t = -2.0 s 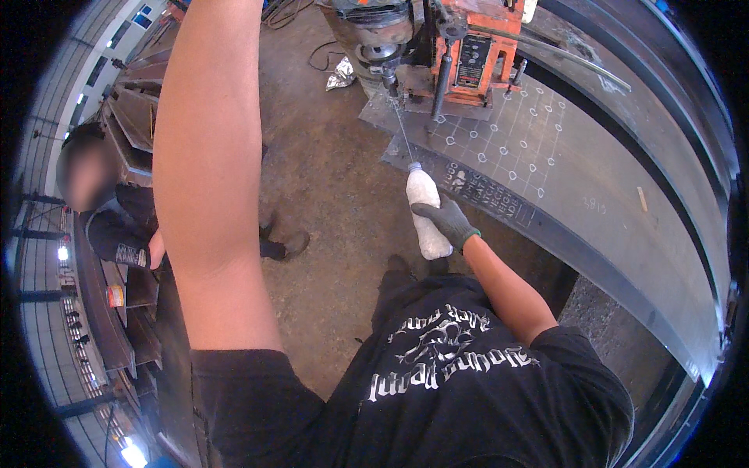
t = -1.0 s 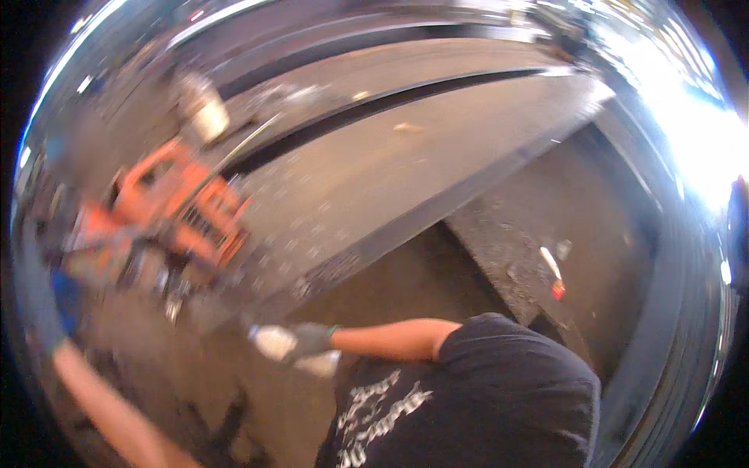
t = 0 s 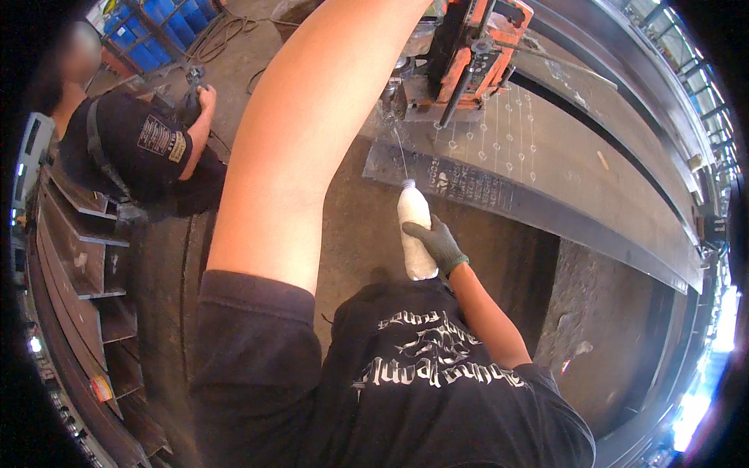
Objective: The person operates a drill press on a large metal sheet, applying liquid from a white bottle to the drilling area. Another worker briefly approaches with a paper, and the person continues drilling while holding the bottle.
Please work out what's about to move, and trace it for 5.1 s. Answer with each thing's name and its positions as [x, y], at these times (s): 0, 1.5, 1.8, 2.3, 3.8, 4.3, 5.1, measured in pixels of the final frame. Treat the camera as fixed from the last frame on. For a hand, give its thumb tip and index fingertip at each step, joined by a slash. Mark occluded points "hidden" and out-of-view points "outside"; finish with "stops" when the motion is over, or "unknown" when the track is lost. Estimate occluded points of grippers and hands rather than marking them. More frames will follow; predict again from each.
white plastic squeeze bottle: [417, 230] [412, 240] [414, 234] [415, 235] [444, 219] stops
three-spoke metal drill feed handle: [481, 44] [481, 46] [481, 45] hidden [514, 46] stops
right hand: [405, 225]/[414, 217] [400, 235]/[411, 226] [400, 229]/[413, 218] [403, 229]/[413, 220] [435, 218]/[436, 202] [439, 217]/[439, 201] [441, 216]/[441, 204]

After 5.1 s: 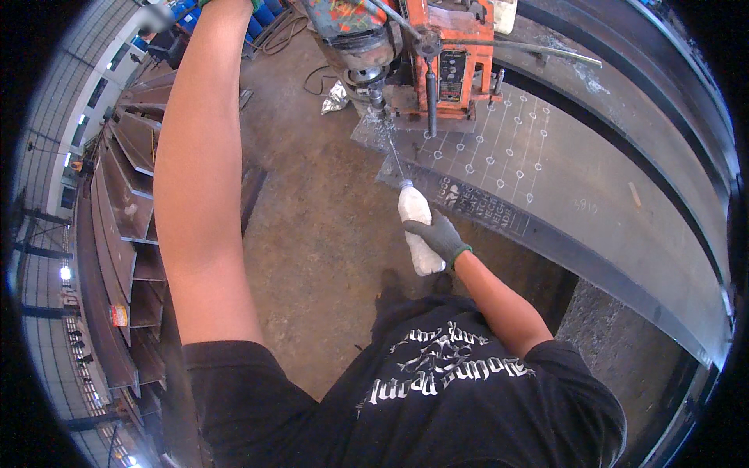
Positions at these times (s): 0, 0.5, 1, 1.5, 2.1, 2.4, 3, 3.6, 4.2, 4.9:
white plastic squeeze bottle: [420, 229] [419, 231] [418, 229] [417, 232] [390, 234] [387, 233] [390, 230] [380, 229] [380, 232] [387, 234]
three-spoke metal drill feed handle: [428, 44] [428, 45] [428, 46] [427, 45] [407, 51] [416, 50] [358, 52] [346, 55] [355, 53] [370, 54]
right hand: [404, 224]/[420, 213] [403, 224]/[418, 214] [402, 223]/[416, 212] [402, 226]/[417, 218] [375, 233]/[393, 202] [371, 236]/[388, 198] [376, 222]/[392, 218] [366, 223]/[383, 216] [366, 225]/[384, 220] [373, 225]/[388, 221]

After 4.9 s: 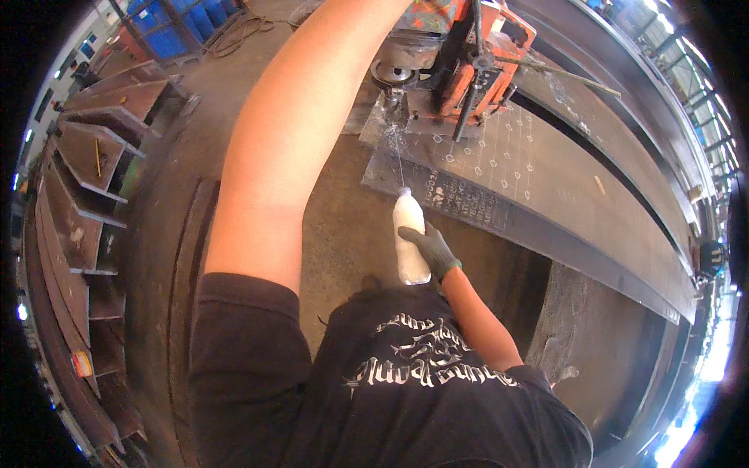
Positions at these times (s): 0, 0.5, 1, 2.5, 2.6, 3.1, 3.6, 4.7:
white plastic squeeze bottle: [411, 238] [431, 233] [438, 232] [447, 233] stops
three-spoke metal drill feed handle: [483, 62] [491, 62] [496, 62] stops
right hand: [401, 229]/[406, 225] [422, 231]/[424, 217] [431, 230]/[430, 217] [440, 228]/[434, 215] [439, 229]/[434, 215] [441, 230]/[435, 223] [439, 230]/[435, 216] [440, 231]/[435, 223]

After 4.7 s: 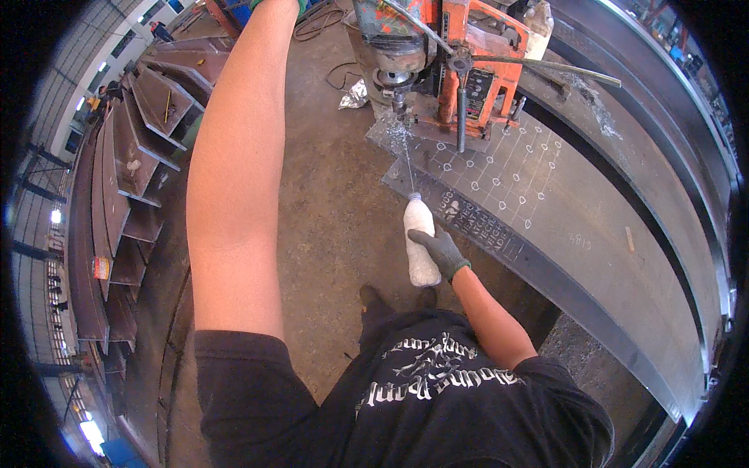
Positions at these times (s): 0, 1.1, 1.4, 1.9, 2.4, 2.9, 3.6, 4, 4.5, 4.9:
white plastic squeeze bottle: [421, 241] [420, 240] [418, 240] [416, 240] [412, 241] [413, 238] [414, 238] [417, 235] [411, 233] [398, 231]
three-spoke metal drill feed handle: [461, 61] [462, 61] [462, 60] [462, 60] [457, 60] [462, 61] [457, 59] [451, 61] [443, 59] [437, 58]
right hand: [410, 233]/[418, 227] [410, 232]/[414, 228] [407, 232]/[414, 225] [406, 231]/[415, 224] [404, 231]/[413, 224] [402, 229]/[411, 222] [405, 228]/[411, 226] [408, 225]/[415, 216] [401, 220]/[411, 213] [389, 218]/[399, 218]

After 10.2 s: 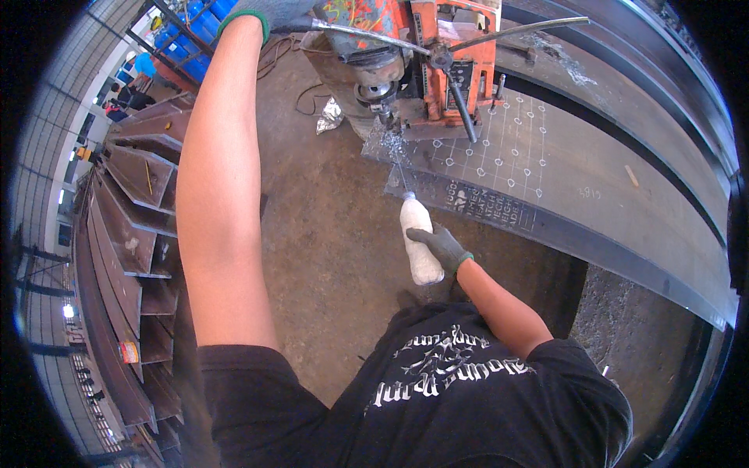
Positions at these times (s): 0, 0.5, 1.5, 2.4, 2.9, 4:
left hand: [295, 5]/outside [293, 3]/outside [284, 12]/outside [292, 17]/[321, 2] [286, 23]/[303, 7] [282, 25]/[303, 15]

